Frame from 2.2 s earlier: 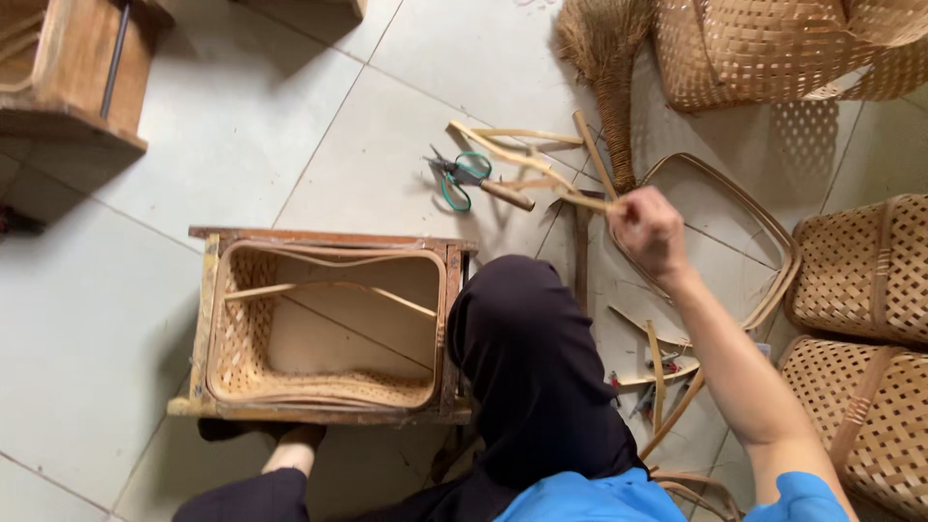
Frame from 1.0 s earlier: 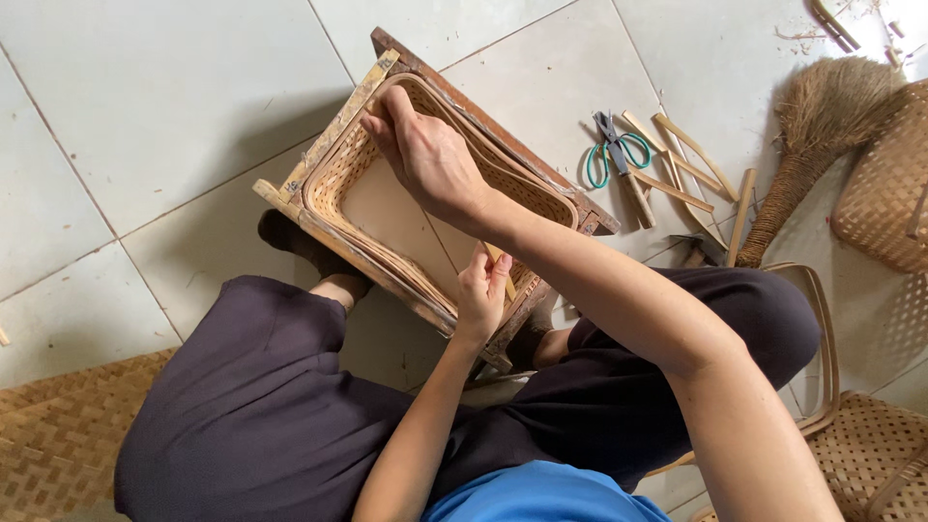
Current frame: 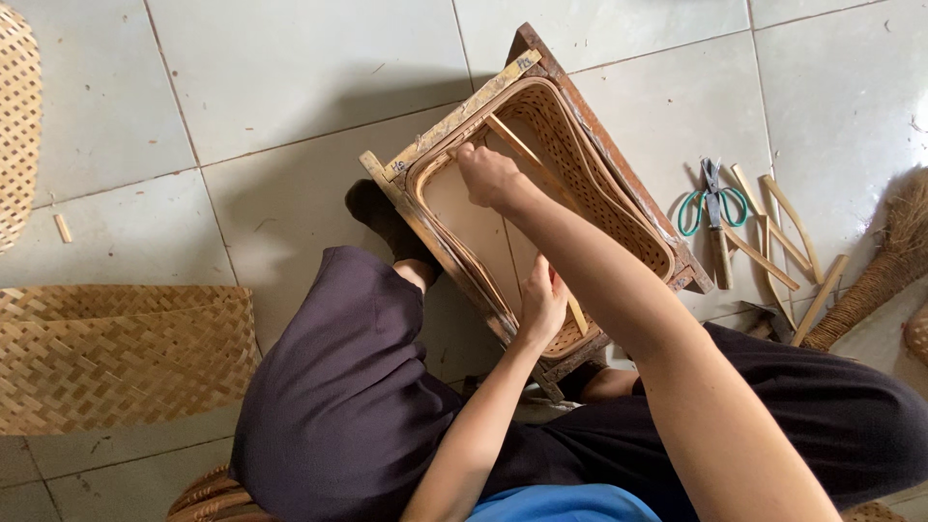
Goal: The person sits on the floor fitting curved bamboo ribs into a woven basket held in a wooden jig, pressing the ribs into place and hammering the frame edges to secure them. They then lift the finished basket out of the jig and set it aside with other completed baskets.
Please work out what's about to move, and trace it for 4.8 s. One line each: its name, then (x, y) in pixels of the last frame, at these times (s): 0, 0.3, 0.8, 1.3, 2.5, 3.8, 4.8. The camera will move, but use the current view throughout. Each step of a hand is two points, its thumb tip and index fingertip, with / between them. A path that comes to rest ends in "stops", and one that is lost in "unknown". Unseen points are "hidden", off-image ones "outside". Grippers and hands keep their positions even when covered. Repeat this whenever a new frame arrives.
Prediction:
wooden jig with woven basket: (534, 215) (534, 215) (537, 222) (551, 171) (555, 181) (580, 166) (587, 165)
long curved bamboo strip: (534, 239) (539, 233) (543, 212) (591, 178) stops
hammer with wooden handle: (761, 319) (761, 319) (761, 319) (761, 319) (753, 356) (729, 300) (745, 340)
left hand: (564, 263)/(561, 250) (570, 253)/(570, 247) (521, 228)/(525, 216) (191, 448)/(166, 374) (535, 296)/(542, 251) (561, 287)/(571, 242) (560, 288)/(569, 243)
right hand: (479, 182)/(474, 161) (485, 166)/(482, 155) (531, 373)/(536, 329) (571, 319)/(568, 286) (725, 346)/(750, 356) (690, 316)/(703, 306) (692, 354)/(711, 354)

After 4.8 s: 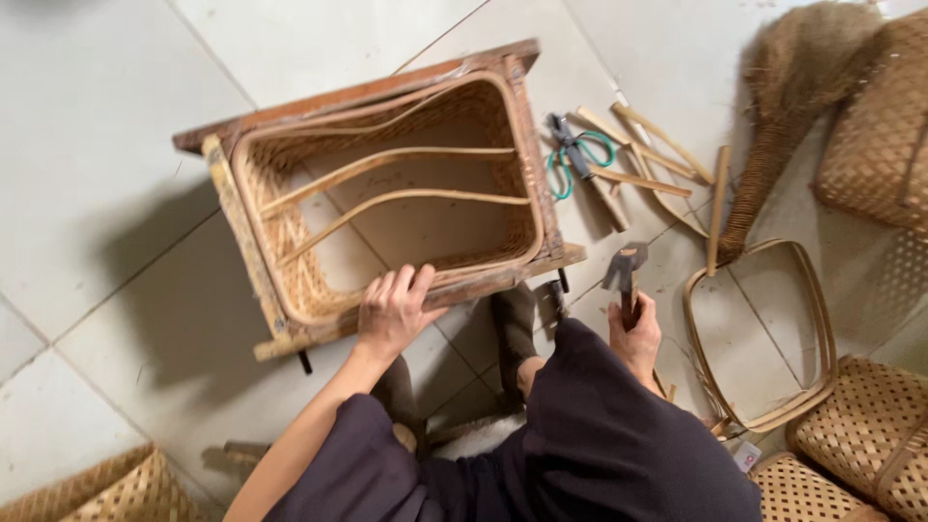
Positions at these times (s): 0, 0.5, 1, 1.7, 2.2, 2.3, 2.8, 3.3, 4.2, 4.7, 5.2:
short bamboo strip: (641, 181) (641, 181) (706, 175) (671, 195) (629, 219) stops
hammer with wooden handle: (628, 293) (618, 275) stops
knife with wooden handle: (592, 180) (592, 180) (592, 180) (592, 180) (592, 180) (592, 180) (592, 180) (629, 189) (662, 256) (624, 269) (629, 279)
left hand: (443, 312)/(427, 269) (462, 323)/(443, 283) (461, 321)/(447, 288) (460, 302)/(450, 284) (456, 305)/(449, 286) (454, 306)/(449, 286) (449, 308)/(446, 287) (451, 300)/(445, 282) (451, 299)/(462, 286) (457, 297)/(457, 278) (455, 298)/(458, 277)
right hand: (612, 308)/(631, 300) (678, 203)/(676, 207) (808, 157)/(794, 152) (601, 173)/(608, 158) (607, 314)/(617, 305) (601, 321)/(611, 310) (603, 292)/(607, 286) (618, 192)/(622, 170) (632, 251)/(622, 231) (537, 288)/(512, 274) (542, 297)/(520, 283)

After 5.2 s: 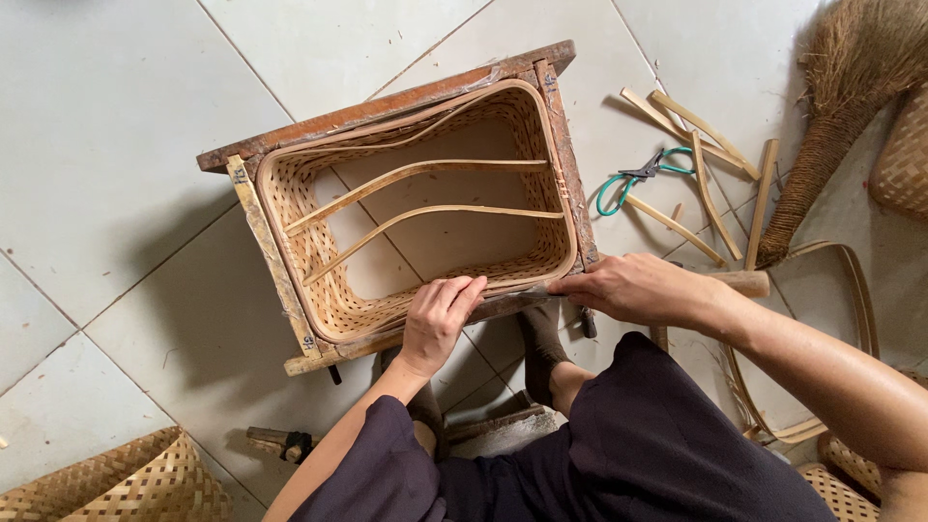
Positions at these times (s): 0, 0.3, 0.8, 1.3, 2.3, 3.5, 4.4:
short bamboo strip: (674, 226) (674, 226) (674, 226) (674, 226) (674, 226) hidden (517, 210)
knife with wooden handle: (667, 287) (660, 295) (629, 323) (613, 321) (659, 273) stops
left hand: (478, 299)/(482, 278) (479, 299)/(482, 279) (490, 307)/(478, 281) (483, 322)/(480, 286) (486, 324)/(477, 289) (489, 323)/(483, 288) (489, 317)/(482, 286)
right hand: (570, 301)/(546, 285) (567, 305)/(543, 282) (553, 319)/(533, 277) (557, 321)/(532, 282) (601, 260)/(591, 248) (653, 200)/(655, 194) (511, 90)/(502, 108)

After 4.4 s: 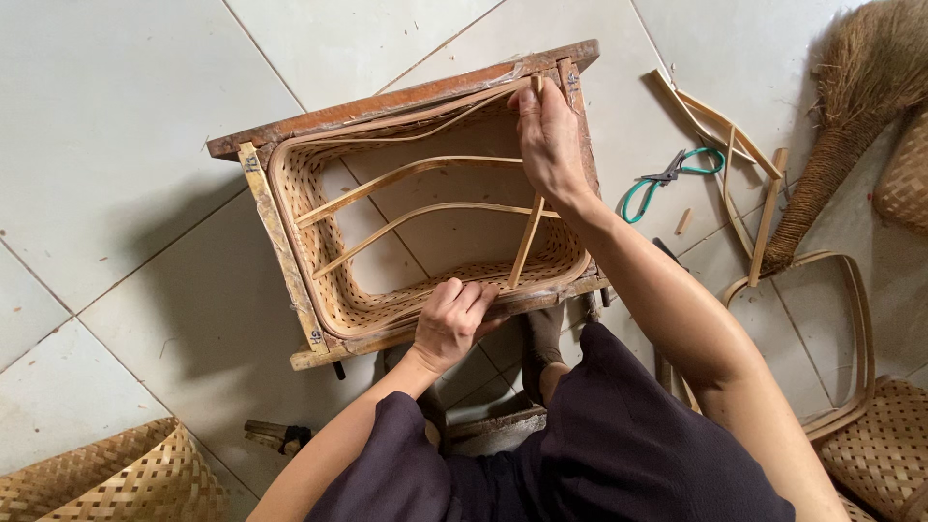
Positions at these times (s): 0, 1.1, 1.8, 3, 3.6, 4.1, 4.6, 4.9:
short bamboo strip: (534, 210) (534, 219) (524, 178) stops
short bamboo strip: (726, 191) (726, 191) hidden (479, 237) (493, 224) (497, 211) (485, 210) (480, 200)
left hand: (495, 316)/(490, 285) (446, 118)/(439, 114) (466, 328)/(448, 295) (462, 310)/(453, 293) (424, 126)/(420, 105) (419, 118)/(418, 107) (414, 112)/(412, 102) (367, 144)/(363, 123)
right hand: (529, 88)/(519, 106) (489, 127)/(499, 139) (710, 130)/(729, 125) (483, 103)/(476, 116) (474, 127)/(481, 123) (471, 144)/(473, 135) (463, 149)/(464, 136) (407, 153)/(396, 81)

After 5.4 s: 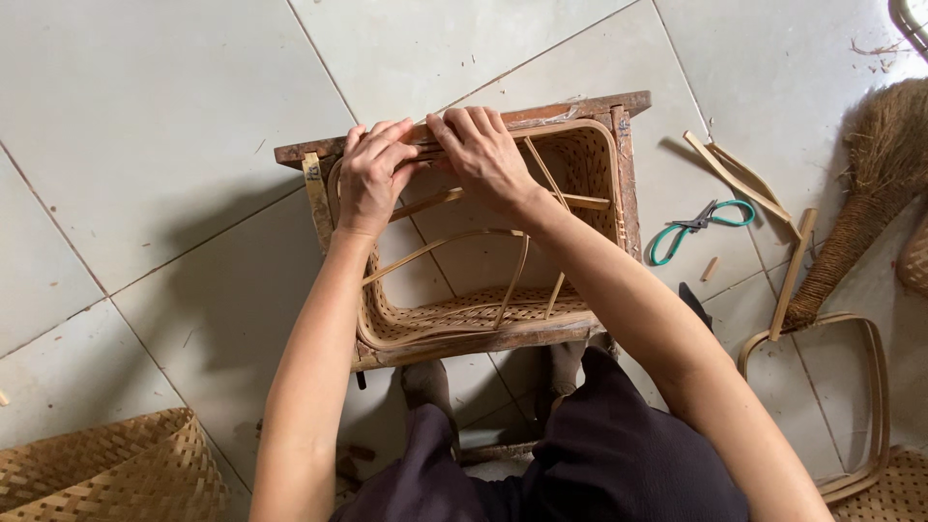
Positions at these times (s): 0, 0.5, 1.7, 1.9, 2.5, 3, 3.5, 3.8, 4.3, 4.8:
short bamboo strip: (737, 183) (737, 183) (737, 183) (737, 183) (726, 178) (751, 161) (621, 215) (510, 261) (487, 241) (505, 238)
left hand: (415, 165)/(409, 154) (414, 165)/(413, 153) (447, 355)/(437, 329) (444, 357)/(434, 331) (449, 355)/(439, 329) (462, 345)/(449, 318) (464, 346)/(447, 317) (476, 341)/(455, 316) (479, 341)/(455, 310) (446, 160)/(440, 133)
right hand: (446, 158)/(435, 110) (445, 164)/(431, 111) (467, 350)/(446, 327) (517, 304)/(486, 294) (752, 219)/(764, 211) (797, 197)/(795, 198) (636, 94)/(610, 86) (493, 116)/(489, 118) (490, 122)/(486, 136) (486, 151)/(494, 154)

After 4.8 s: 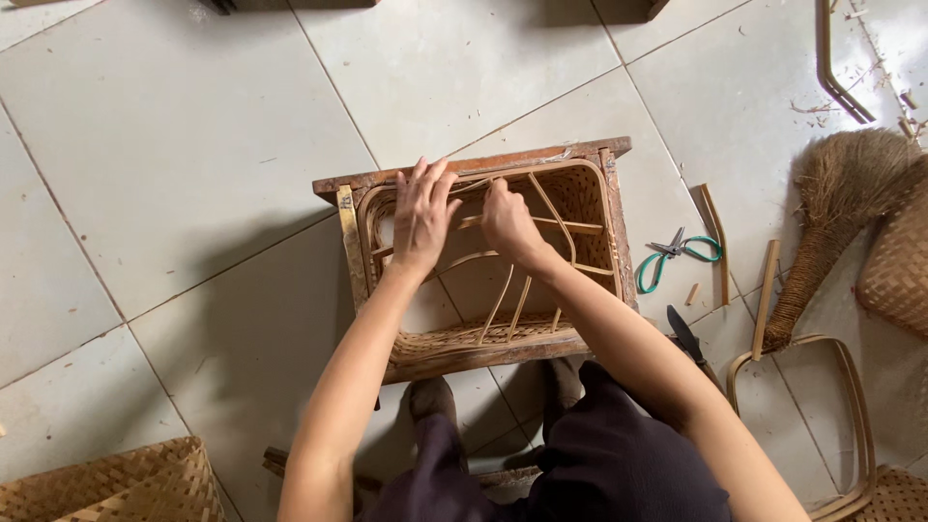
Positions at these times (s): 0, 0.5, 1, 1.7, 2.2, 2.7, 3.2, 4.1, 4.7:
short bamboo strip: (721, 242) (721, 242) (721, 242) (721, 242) (721, 242) (721, 242) (721, 242) (721, 242) (676, 239)
left hand: (456, 203)/(451, 180) (453, 194)/(448, 181) (413, 191)/(426, 184) (423, 197)/(425, 190) (411, 205)/(416, 192) (410, 203)/(411, 198) (406, 198)/(412, 197) (407, 202)/(410, 200) (458, 382)/(445, 350)
right hand: (490, 196)/(496, 199) (475, 211)/(480, 209) (465, 189)/(453, 152) (448, 191)/(442, 155) (440, 199)/(430, 160) (440, 199)/(429, 161) (440, 196)/(430, 160) (440, 192)/(429, 162) (690, 188)/(717, 163)

